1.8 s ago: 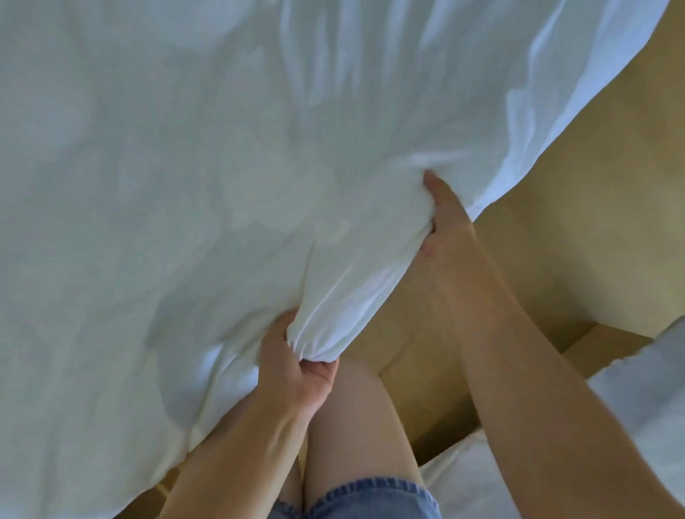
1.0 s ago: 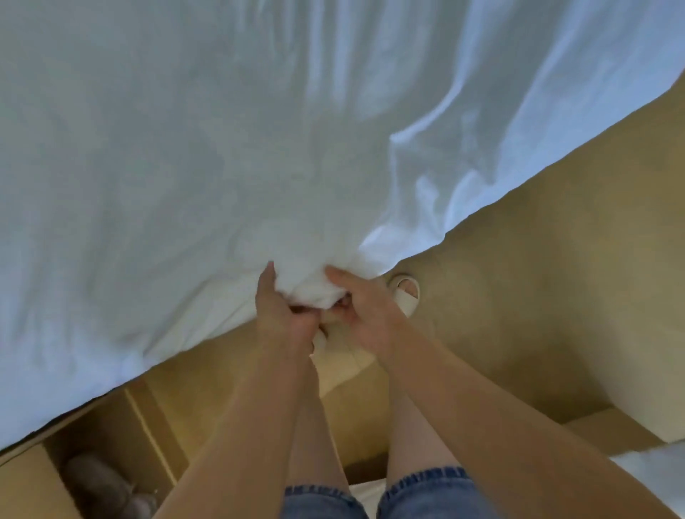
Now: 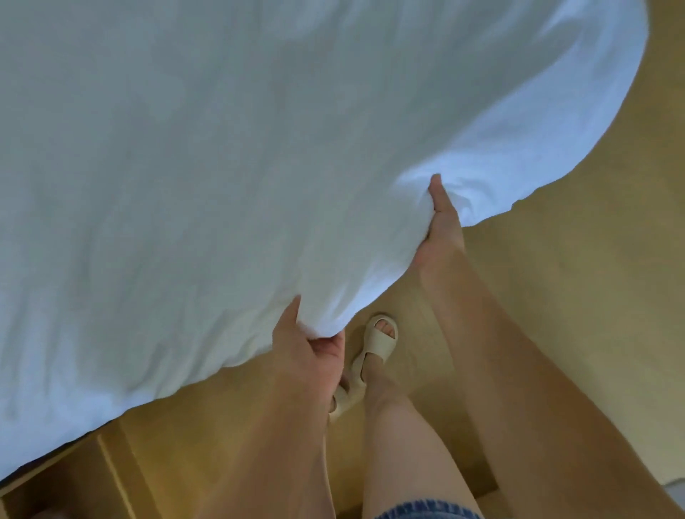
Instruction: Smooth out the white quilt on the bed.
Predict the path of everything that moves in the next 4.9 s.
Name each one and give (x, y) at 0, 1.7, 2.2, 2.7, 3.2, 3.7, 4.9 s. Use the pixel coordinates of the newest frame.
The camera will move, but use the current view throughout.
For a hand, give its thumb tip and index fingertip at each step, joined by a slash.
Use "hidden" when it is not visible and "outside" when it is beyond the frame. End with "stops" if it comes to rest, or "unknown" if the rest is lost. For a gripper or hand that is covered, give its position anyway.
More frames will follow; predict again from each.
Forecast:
white quilt with cover: (252, 171) (482, 71) (547, 32) outside outside hidden outside
left hand: (313, 297)/(313, 286) (592, 138)/(591, 148) outside/(670, 101) outside outside outside outside
right hand: (429, 173)/(401, 183) (646, 153)/(639, 163) outside outside outside outside outside

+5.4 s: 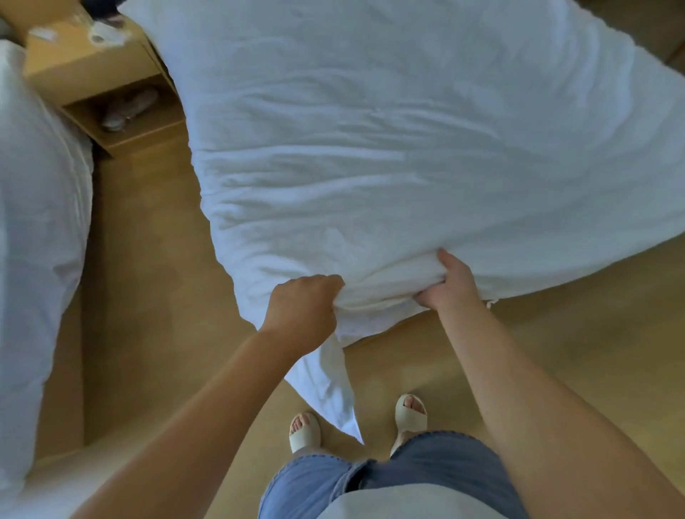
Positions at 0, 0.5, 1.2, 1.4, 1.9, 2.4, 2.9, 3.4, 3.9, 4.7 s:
white quilt with cover: (396, 144) (438, 127) (436, 127) (438, 142) (470, 224) (462, 264) (423, 252) (362, 273) (299, 280) (340, 257)
left hand: (314, 302)/(332, 289) (402, 265)/(416, 262) (457, 266)/(468, 256) (475, 289)/(501, 238) (490, 316)/(493, 311) (481, 344)/(481, 332) (409, 331)/(402, 316) (301, 353)/(301, 361) (266, 354)/(264, 340) (329, 313)/(300, 301)
right hand: (422, 251)/(416, 254) (479, 227)/(458, 234) (534, 232)/(516, 232) (531, 259)/(521, 261) (553, 283)/(533, 287) (561, 354)/(553, 362) (448, 300)/(444, 297) (341, 353)/(336, 332) (272, 372)/(269, 329) (350, 317)/(339, 289)

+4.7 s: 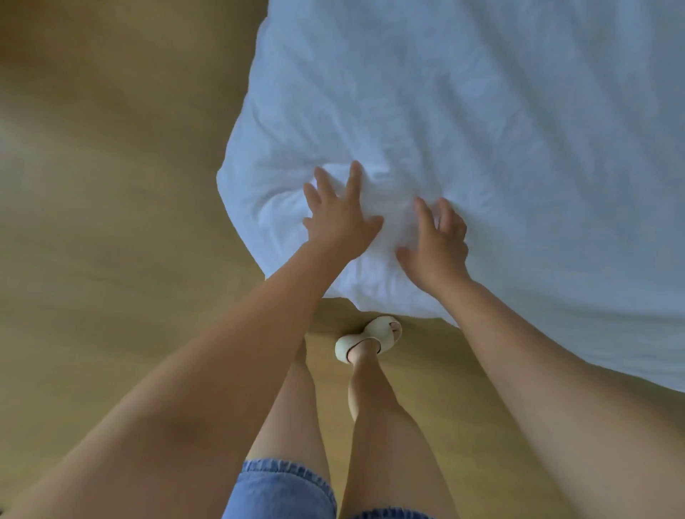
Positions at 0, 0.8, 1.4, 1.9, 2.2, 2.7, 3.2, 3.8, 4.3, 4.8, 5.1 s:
white quilt with cover: (471, 161) (541, 223) (601, 230) (672, 255) outside outside outside outside outside outside outside
left hand: (381, 218)/(355, 163) (515, 263)/(498, 264) (580, 315)/(605, 278) (645, 352)/(666, 320) (667, 367)/outside (684, 361)/outside outside outside outside outside outside
right hand: (398, 245)/(417, 195) (539, 268)/(540, 275) (611, 323)/(620, 299) (675, 344)/(643, 347) (641, 413)/(633, 413) outside outside outside outside outside outside

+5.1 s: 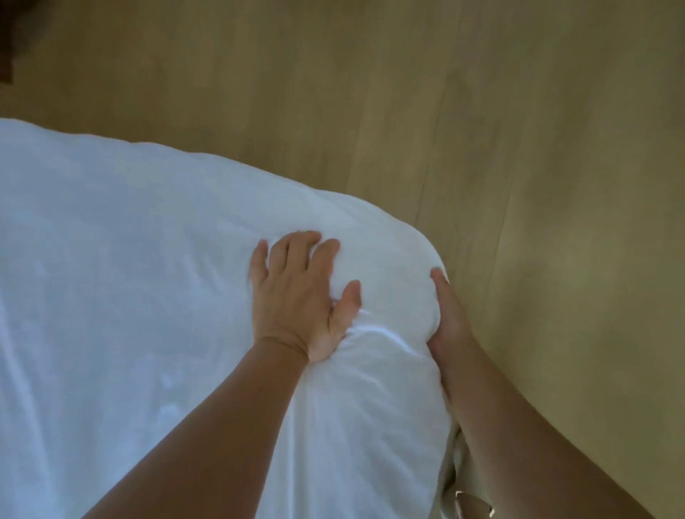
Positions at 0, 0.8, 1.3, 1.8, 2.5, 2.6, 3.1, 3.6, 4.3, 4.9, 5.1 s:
white quilt with cover: (187, 321) outside outside outside outside outside outside outside outside outside outside
left hand: (353, 280)/(329, 253) outside/(258, 514) outside outside outside outside outside outside outside outside outside
right hand: (429, 269)/(405, 279) (334, 368)/(331, 362) outside outside outside outside outside outside outside outside outside

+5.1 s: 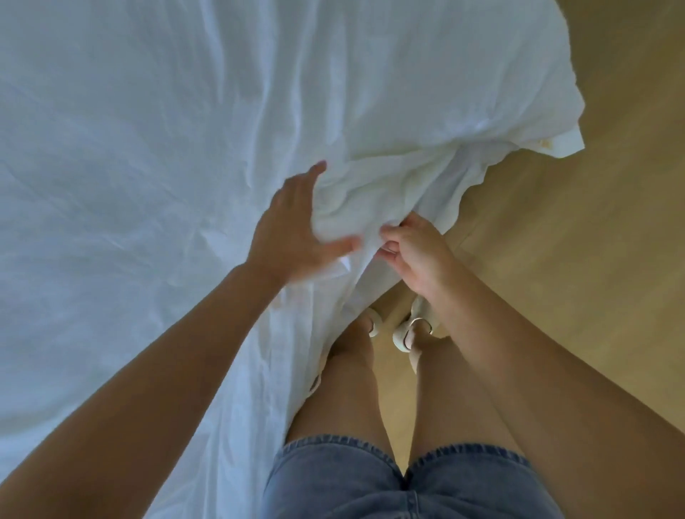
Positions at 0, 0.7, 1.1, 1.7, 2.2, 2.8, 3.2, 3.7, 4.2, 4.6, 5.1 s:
white quilt with cover: (230, 182) (196, 289) (163, 344) (131, 355) (111, 391) (101, 317) (99, 266) (82, 265) (117, 263) (130, 258) (131, 258)
left hand: (354, 231)/(320, 172) (263, 262)/(224, 245) (240, 361)/(172, 308) (196, 358)/(198, 328) (195, 374)/(193, 388) (186, 326)/(201, 357) (185, 294)/(212, 310) (231, 330)/(258, 308) (256, 352)/(246, 363) (267, 330)/(249, 359) (265, 303)/(257, 328)
right hand: (380, 238)/(369, 216) (299, 332)/(329, 300) (252, 290)/(250, 294) (242, 394)/(256, 402) (240, 388)/(253, 427) (215, 344)/(213, 384) (198, 333)/(210, 334) (198, 332)/(188, 332) (256, 342)/(241, 355) (266, 355)/(257, 357) (286, 337)/(284, 359)

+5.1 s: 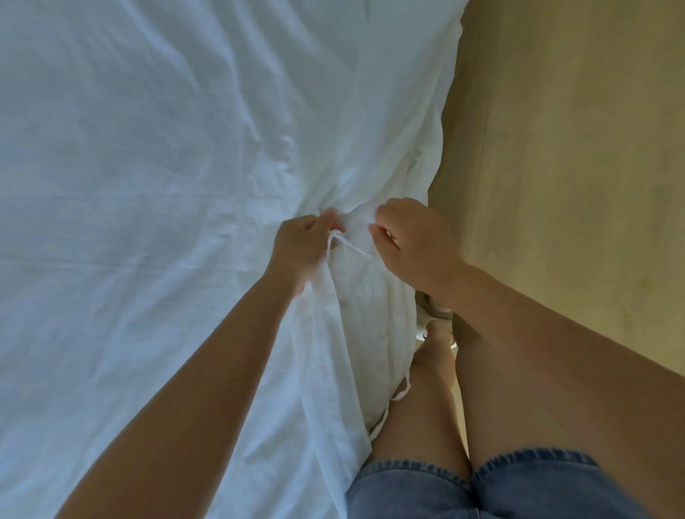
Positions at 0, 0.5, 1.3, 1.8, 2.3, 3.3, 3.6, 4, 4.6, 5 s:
white quilt with cover: (203, 219) (204, 228) (203, 235) (204, 241) (209, 239) (210, 237) (213, 240) (212, 243) (214, 241) (237, 185)
left hand: (337, 214)/(343, 237) (346, 228)/(352, 262) (337, 246)/(335, 255) (320, 217)/(342, 239) (366, 249)/(362, 268) (393, 234)/(391, 266) (358, 264)/(365, 268) (362, 256)/(362, 263) (338, 257)/(334, 257) (387, 209)/(351, 156)
right hand: (374, 226)/(384, 240) (354, 256)/(360, 263) (361, 270)/(342, 256) (385, 221)/(389, 246) (378, 186)/(372, 213) (357, 264)/(359, 284) (360, 278)/(359, 274) (378, 267)/(375, 263) (369, 278)/(387, 291) (394, 200)/(400, 201)

